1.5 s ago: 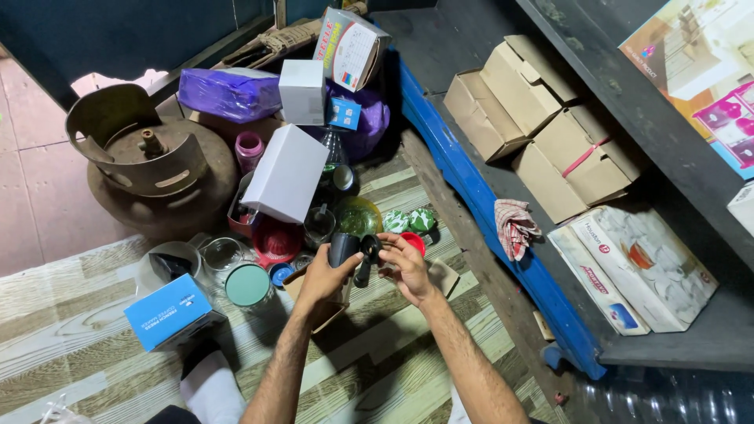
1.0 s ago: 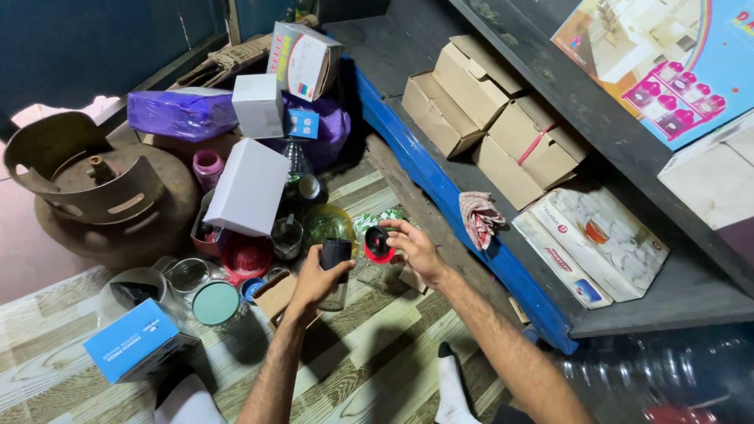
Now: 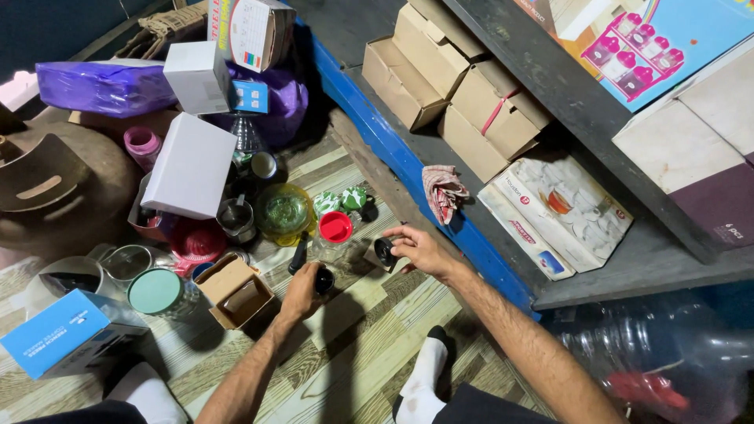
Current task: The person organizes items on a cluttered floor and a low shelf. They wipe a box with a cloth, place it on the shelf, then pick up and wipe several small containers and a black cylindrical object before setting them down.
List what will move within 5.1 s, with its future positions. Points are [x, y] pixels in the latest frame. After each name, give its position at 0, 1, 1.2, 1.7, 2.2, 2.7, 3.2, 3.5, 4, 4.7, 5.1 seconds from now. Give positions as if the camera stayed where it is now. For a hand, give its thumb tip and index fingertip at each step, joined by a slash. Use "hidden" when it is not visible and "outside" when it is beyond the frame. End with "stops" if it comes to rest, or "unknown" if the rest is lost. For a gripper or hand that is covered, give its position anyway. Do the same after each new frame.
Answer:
round black grinder cap: [386, 250] [374, 227] [378, 223] [391, 212] [391, 202] [386, 192] [367, 187] [363, 199] [344, 212] [320, 221] [301, 235]
red and white checked cloth: [444, 191] [444, 191] [444, 191] [439, 177] [437, 179] [421, 185] [389, 189] [377, 239] [364, 256] [346, 257] [331, 277]
left hand: [326, 298]/[320, 265] [356, 229]/[365, 218] [362, 225]/[371, 216] [379, 212]/[383, 207] [380, 201]/[386, 196] [372, 182]/[382, 187] [351, 174]/[370, 179] [348, 191]/[358, 182] [333, 209]/[337, 194] [298, 199]/[330, 208] [288, 207]/[316, 218]
right hand: [394, 252]/[383, 235] [390, 221]/[378, 213] [395, 220]/[386, 213] [431, 209]/[439, 184] [430, 196]/[433, 177] [425, 167]/[422, 153] [386, 189]/[374, 164] [381, 201]/[369, 182] [366, 222]/[362, 230] [332, 222]/[319, 205] [311, 248]/[291, 243]

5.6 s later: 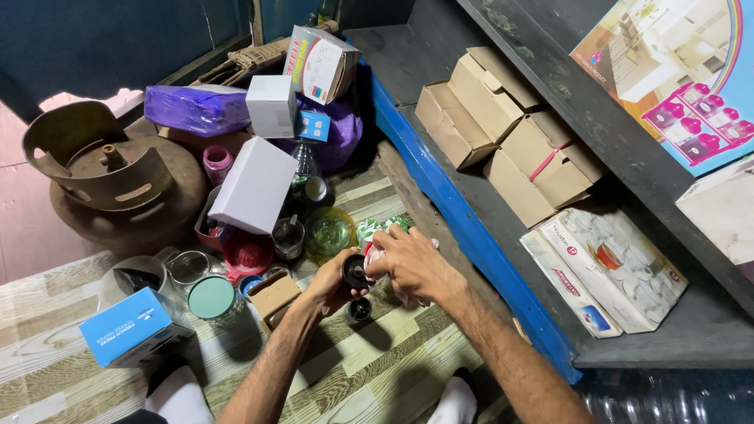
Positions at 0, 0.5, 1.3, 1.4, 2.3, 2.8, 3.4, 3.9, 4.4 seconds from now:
round black grinder cap: [356, 271] [349, 268] [341, 265] [345, 269] [347, 255] [347, 254] [357, 250] [348, 241] [360, 260]
red and white checked cloth: [398, 289] [389, 295] [375, 298] [370, 265] [372, 243] [370, 309] [384, 281] [405, 291] [421, 286]
left hand: [354, 247]/[366, 262] [342, 245]/[356, 256] [332, 241]/[345, 255] [336, 244]/[349, 258] [332, 236]/[355, 249] [328, 242]/[349, 237] [333, 239]/[358, 228] [338, 235]/[345, 221] [377, 270]/[365, 244]
right hand: [392, 271]/[370, 275] [384, 278]/[363, 279] [374, 276]/[350, 278] [377, 270]/[358, 272] [384, 256]/[357, 246] [376, 277]/[353, 268] [390, 254]/[380, 232] [406, 269]/[378, 261] [426, 263]/[405, 248]

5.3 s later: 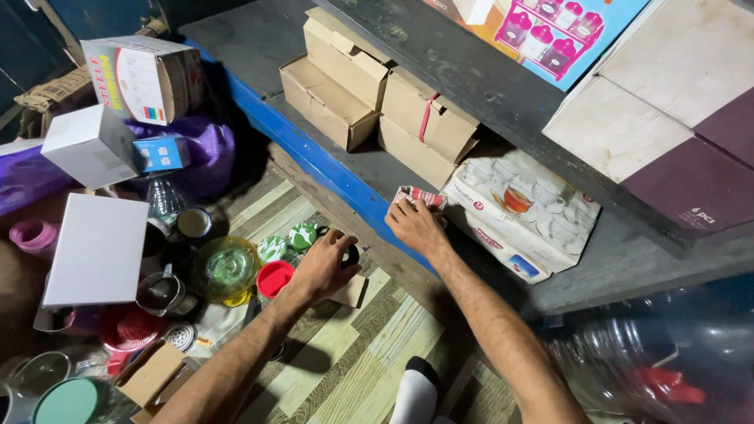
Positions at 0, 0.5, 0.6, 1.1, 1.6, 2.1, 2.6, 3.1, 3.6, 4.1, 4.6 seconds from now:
black cylindrical grinder body: [277, 351] [277, 351] [277, 351] [277, 351] [277, 351] [277, 351] [275, 349] [251, 345] [214, 331] [193, 333] [188, 336]
round black grinder cap: [349, 254] [362, 252] [361, 254] [315, 272] [266, 331] [267, 344] [267, 347] [217, 342] [172, 348] [156, 347] [146, 351]
red and white checked cloth: [421, 199] [409, 214] [410, 214] [418, 225] stops
left hand: [356, 271]/[354, 240] [369, 265]/[365, 240] [368, 267]/[364, 239] [321, 285]/[322, 252] [272, 348]/[271, 310] [273, 362]/[266, 327] [272, 364]/[266, 329] [234, 358]/[215, 320] [178, 372]/[169, 326] [162, 375]/[150, 329] [153, 376]/[139, 330]
right hand: [397, 220]/[393, 214] [394, 246]/[400, 215] [395, 246]/[400, 215] [368, 261]/[363, 231] [303, 339]/[279, 308] [296, 363]/[275, 323] [274, 358]/[263, 327] [235, 366]/[240, 318] [211, 354]/[185, 315] [197, 353]/[160, 322] [196, 353]/[142, 337]

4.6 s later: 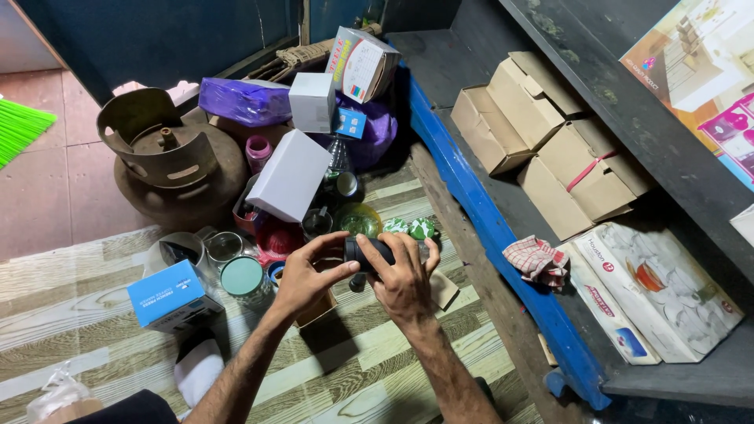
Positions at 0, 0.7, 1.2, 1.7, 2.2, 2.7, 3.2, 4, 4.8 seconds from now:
black cylindrical grinder body: [381, 253] [380, 255] [374, 263] [362, 266] [369, 264] [377, 288] [384, 295] stops
black crank handle: [357, 283] [357, 283] [357, 283] [357, 283] [357, 283] [357, 283] [357, 283] [357, 283] [360, 263]
left hand: [356, 269]/[346, 236] [354, 271]/[347, 241] [357, 275]/[351, 245] [355, 263]/[342, 256] [374, 289]/[357, 249] [364, 294]/[357, 274] [368, 299]/[361, 282] [364, 296]/[361, 285] [357, 283]/[357, 277]
right hand: [372, 270]/[361, 238] [357, 275]/[355, 241] [359, 281]/[361, 242] [361, 274]/[359, 246] [355, 282]/[377, 245] [370, 301]/[379, 273] [374, 306]/[388, 280] [380, 305]/[386, 271] [392, 311]/[392, 270]

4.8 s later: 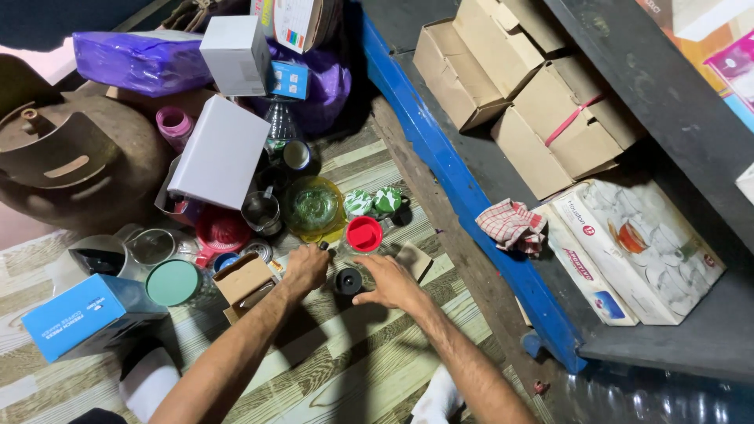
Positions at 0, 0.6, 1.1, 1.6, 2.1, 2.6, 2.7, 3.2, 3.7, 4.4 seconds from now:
red and white checked cloth: [511, 226] [511, 226] [520, 219] [486, 233] [436, 222] [369, 203] [370, 199] [321, 278] [316, 287] [304, 263]
black crank handle: [322, 247] [337, 216] [425, 218] [434, 224] [402, 217] [357, 230] [346, 233] [287, 250] [286, 254] hidden
left hand: [320, 269]/[320, 263] [351, 222]/[348, 204] [415, 234]/[419, 218] [414, 232]/[424, 226] [391, 217]/[397, 213] [373, 237]/[378, 244] [362, 235]/[366, 238] [272, 228]/[277, 244] [258, 231]/[266, 251] [269, 238]/[276, 229]
right hand: [355, 305]/[353, 259] [452, 256]/[442, 237] [500, 236]/[496, 216] [494, 219]/[491, 209] [434, 222]/[441, 201] [376, 190]/[372, 179] [366, 190]/[362, 183] [309, 218]/[313, 235] [317, 209]/[301, 232] [290, 220]/[283, 214]

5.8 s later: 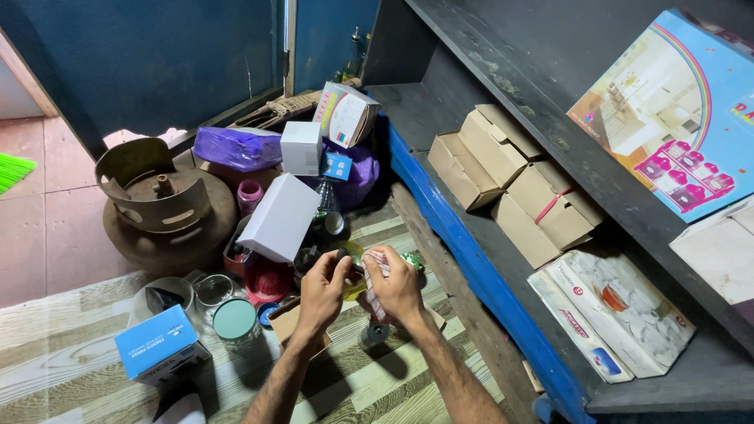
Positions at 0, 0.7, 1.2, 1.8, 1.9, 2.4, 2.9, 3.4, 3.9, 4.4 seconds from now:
red and white checked cloth: [376, 283] [372, 307] [372, 314] [376, 307] [376, 300] [368, 294] [372, 296] [366, 262] [408, 293] [428, 335]
black crank handle: [351, 261] [342, 267] [348, 271] [325, 249] [329, 249] [346, 252] [344, 254] [345, 250] [351, 254] [375, 294]
left hand: [347, 261]/[350, 256] [317, 254]/[333, 250] [328, 257]/[341, 249] [298, 248]/[310, 244] [302, 250]/[314, 246] [322, 252]/[329, 246] [319, 250]/[330, 248] [343, 256]/[342, 250] [345, 254]/[341, 250] [383, 300]/[376, 288]
right hand: [367, 256]/[370, 250] [367, 266]/[356, 256] [364, 269]/[358, 260] [369, 264]/[367, 252] [383, 253]/[379, 248] [366, 262]/[368, 249] [380, 255]/[368, 253] [362, 251]/[367, 242] [407, 262]/[396, 255] [410, 302]/[406, 294]

